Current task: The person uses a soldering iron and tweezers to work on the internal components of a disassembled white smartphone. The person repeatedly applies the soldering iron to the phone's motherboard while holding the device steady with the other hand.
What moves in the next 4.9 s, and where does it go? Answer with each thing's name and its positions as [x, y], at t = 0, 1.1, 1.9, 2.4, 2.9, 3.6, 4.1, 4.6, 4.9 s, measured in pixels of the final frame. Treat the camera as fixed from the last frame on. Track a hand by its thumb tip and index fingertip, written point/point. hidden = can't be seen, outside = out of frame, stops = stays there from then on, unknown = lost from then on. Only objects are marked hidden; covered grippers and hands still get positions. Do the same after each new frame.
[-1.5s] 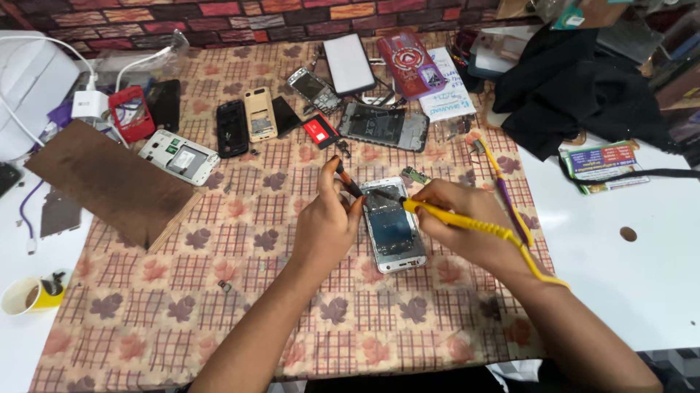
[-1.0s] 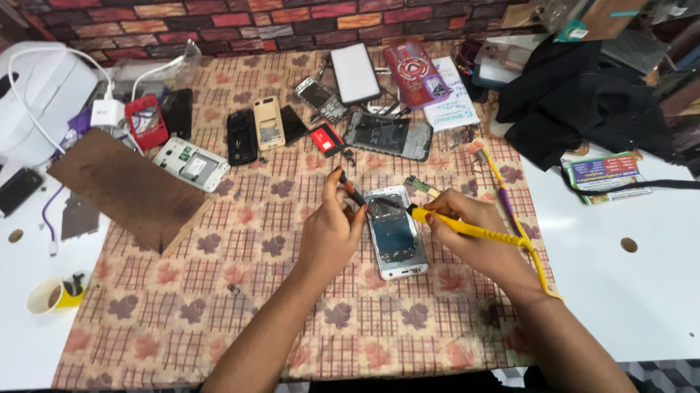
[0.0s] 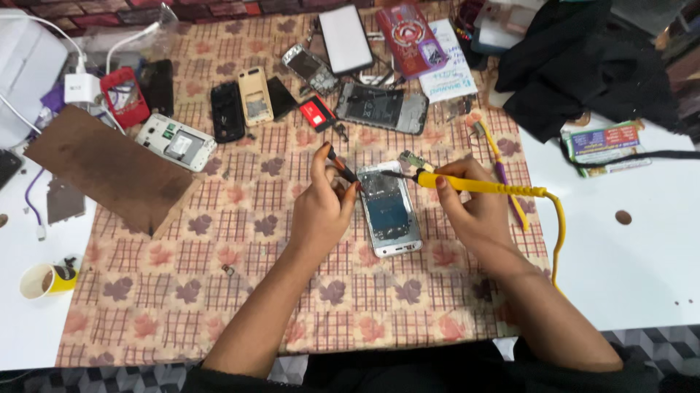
yellow soldering iron: [459, 183] [451, 185] [450, 192] [446, 195] [452, 193] [464, 182] [456, 193] [477, 168] [468, 180]
left hand: [354, 187]/[323, 147] [354, 188]/[325, 147] [355, 186]/[329, 147] [359, 187]/[331, 146] stops
right hand: [438, 180]/[443, 175] [430, 182]/[437, 175] [431, 189]/[437, 179] [426, 192]/[432, 181] [430, 189]/[435, 180] [440, 177]/[444, 173] [434, 189]/[439, 185] [461, 162]/[459, 164] [447, 174]/[449, 172]

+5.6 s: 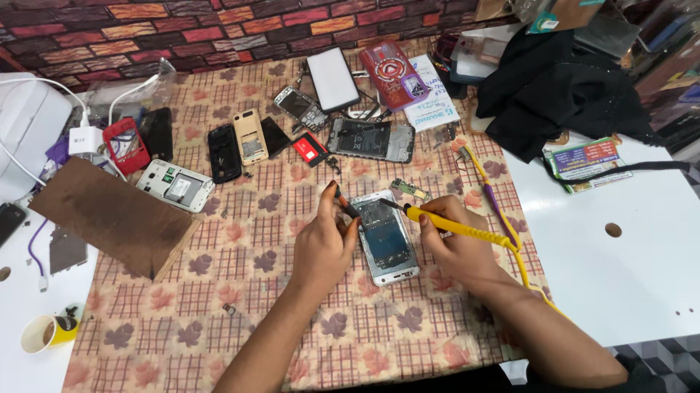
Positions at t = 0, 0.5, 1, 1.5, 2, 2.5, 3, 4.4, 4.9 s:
yellow soldering iron: [444, 224] [441, 227] [416, 256] [423, 256] [395, 279] [390, 285] [430, 252] [458, 222] [458, 207]
right hand: [422, 219]/[428, 210] [421, 223]/[428, 215] [407, 250]/[410, 240] [412, 247]/[414, 238] [387, 284]/[401, 275] [378, 292]/[394, 283] [415, 242]/[416, 233] [439, 216]/[436, 197] [440, 203]/[442, 197]

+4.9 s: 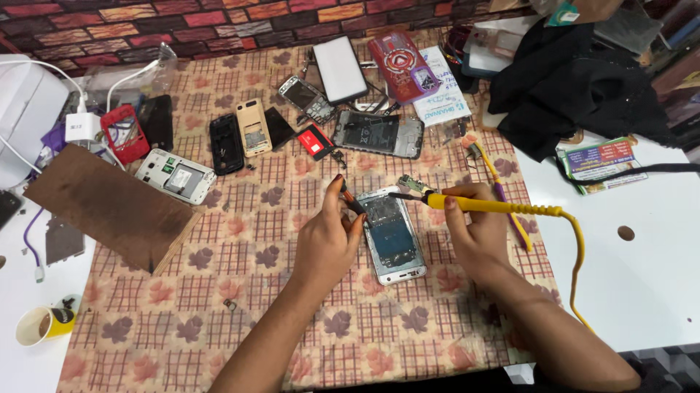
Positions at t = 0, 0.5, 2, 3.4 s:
yellow soldering iron: [468, 204] [460, 212] [442, 233] [453, 217]
right hand: [450, 200]/[452, 194] [439, 208]/[444, 201] [419, 224]/[427, 215] [430, 213]/[435, 204]

